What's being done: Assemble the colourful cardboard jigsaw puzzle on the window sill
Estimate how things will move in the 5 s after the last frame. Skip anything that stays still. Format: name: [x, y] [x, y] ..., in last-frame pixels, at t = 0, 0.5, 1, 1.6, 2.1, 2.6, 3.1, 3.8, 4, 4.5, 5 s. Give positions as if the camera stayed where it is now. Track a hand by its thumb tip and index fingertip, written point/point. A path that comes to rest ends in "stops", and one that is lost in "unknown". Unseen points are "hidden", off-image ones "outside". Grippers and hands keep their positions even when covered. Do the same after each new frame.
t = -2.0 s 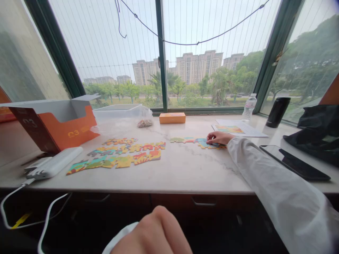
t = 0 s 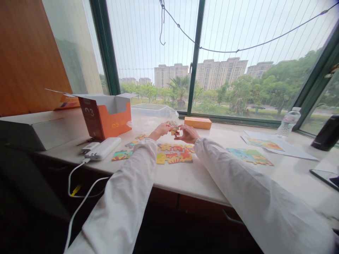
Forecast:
yellow-orange patterned jigsaw piece: [174, 131] [198, 135] [214, 142] [226, 142] [226, 147] [226, 148] [227, 152] [228, 153] [228, 153] [230, 153] [231, 154]
left hand: [174, 127]/[171, 132] [198, 132]/[195, 136] [214, 148]/[212, 136] [224, 149]/[219, 139] [224, 153]/[220, 144] [223, 153]/[220, 144] [226, 156]/[220, 149] [225, 155]/[223, 150] [225, 155]/[223, 151] stops
right hand: [174, 140]/[177, 128] [199, 145]/[200, 133] [214, 150]/[213, 139] [228, 150]/[224, 140] [230, 155]/[226, 145] [229, 154]/[226, 145] [233, 159]/[227, 149] [229, 151]/[228, 149] stops

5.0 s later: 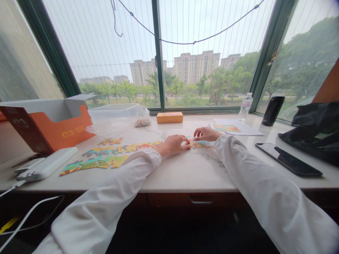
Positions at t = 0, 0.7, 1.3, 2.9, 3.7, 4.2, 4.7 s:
yellow-orange patterned jigsaw piece: [195, 145] [195, 144] [196, 144] hidden hidden hidden [186, 144]
orange jigsaw piece: [116, 141] [116, 141] [116, 141] [115, 145] [122, 136] [135, 133] [168, 132]
left hand: [191, 147]/[190, 145] [191, 146]/[190, 145] [191, 147]/[189, 143] [118, 148]/[115, 142] [121, 134]/[123, 135] [132, 130]/[134, 130] [164, 139]/[167, 129]
right hand: [193, 141]/[194, 138] [194, 144]/[193, 140] [195, 145]/[193, 141] [146, 140]/[152, 141] [128, 143]/[129, 134] [139, 141]/[142, 132] [174, 140]/[175, 130]

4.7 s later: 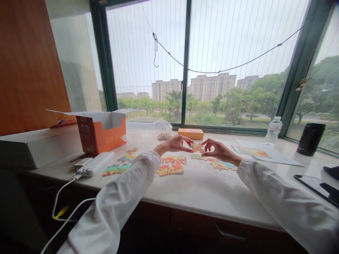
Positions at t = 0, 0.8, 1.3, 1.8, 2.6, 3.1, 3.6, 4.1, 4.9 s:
orange jigsaw piece: [197, 147] [210, 161] stops
left hand: [194, 153]/[195, 145] [205, 167]/[204, 158] [205, 165]/[206, 160] [206, 166]/[206, 161] [204, 161]/[204, 158] [205, 163]/[204, 160] [200, 158]/[199, 158] [202, 160]/[201, 159] [204, 164]/[203, 160]
right hand: [202, 156]/[202, 146] [216, 169]/[211, 160] [214, 164]/[211, 160] [214, 165]/[212, 162] [213, 157]/[213, 157] [213, 162]/[211, 162] [215, 156]/[214, 157] [214, 156]/[214, 156] [213, 164]/[211, 162]

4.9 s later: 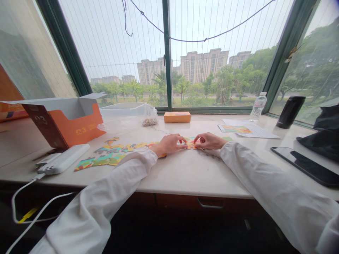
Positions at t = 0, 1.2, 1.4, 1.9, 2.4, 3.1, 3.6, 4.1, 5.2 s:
yellow multicoloured jigsaw piece: [112, 140] [112, 140] [112, 140] hidden hidden [143, 133] [154, 136] [180, 142] [180, 145]
left hand: [187, 147]/[186, 143] [187, 143]/[184, 138] [171, 133]/[168, 133] unknown
right hand: [196, 146]/[195, 144] [193, 144]/[195, 142] [193, 143]/[195, 142] [191, 144]/[192, 142] [188, 146]/[189, 141] [144, 140]/[149, 132] [154, 142]/[159, 134] [182, 149]/[183, 140] [184, 149]/[184, 143]

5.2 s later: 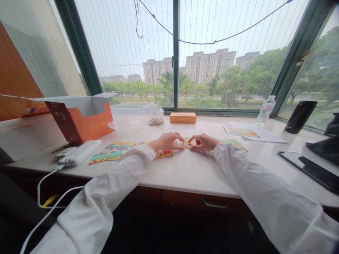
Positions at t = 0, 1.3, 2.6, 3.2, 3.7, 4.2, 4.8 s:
right hand: [190, 149]/[189, 143] [189, 146]/[189, 143] [190, 145]/[190, 144] [190, 145]/[190, 143] [190, 144]/[190, 143] [190, 144]/[190, 143] [190, 140]/[191, 140]

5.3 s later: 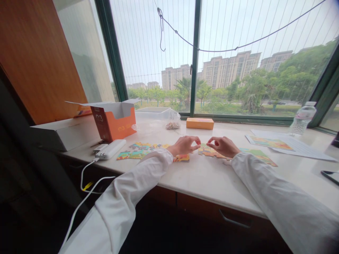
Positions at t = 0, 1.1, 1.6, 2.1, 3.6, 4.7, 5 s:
blue-grey and orange jigsaw piece: [136, 146] hidden hidden hidden [205, 159] stops
left hand: [200, 147]/[200, 145] [156, 141]/[157, 138] unknown
right hand: [208, 144]/[209, 145] [207, 145]/[208, 147] [173, 147]/[176, 147] [139, 150]/[144, 144] [208, 167]/[206, 158] [208, 161]/[206, 154] [208, 161]/[208, 157]

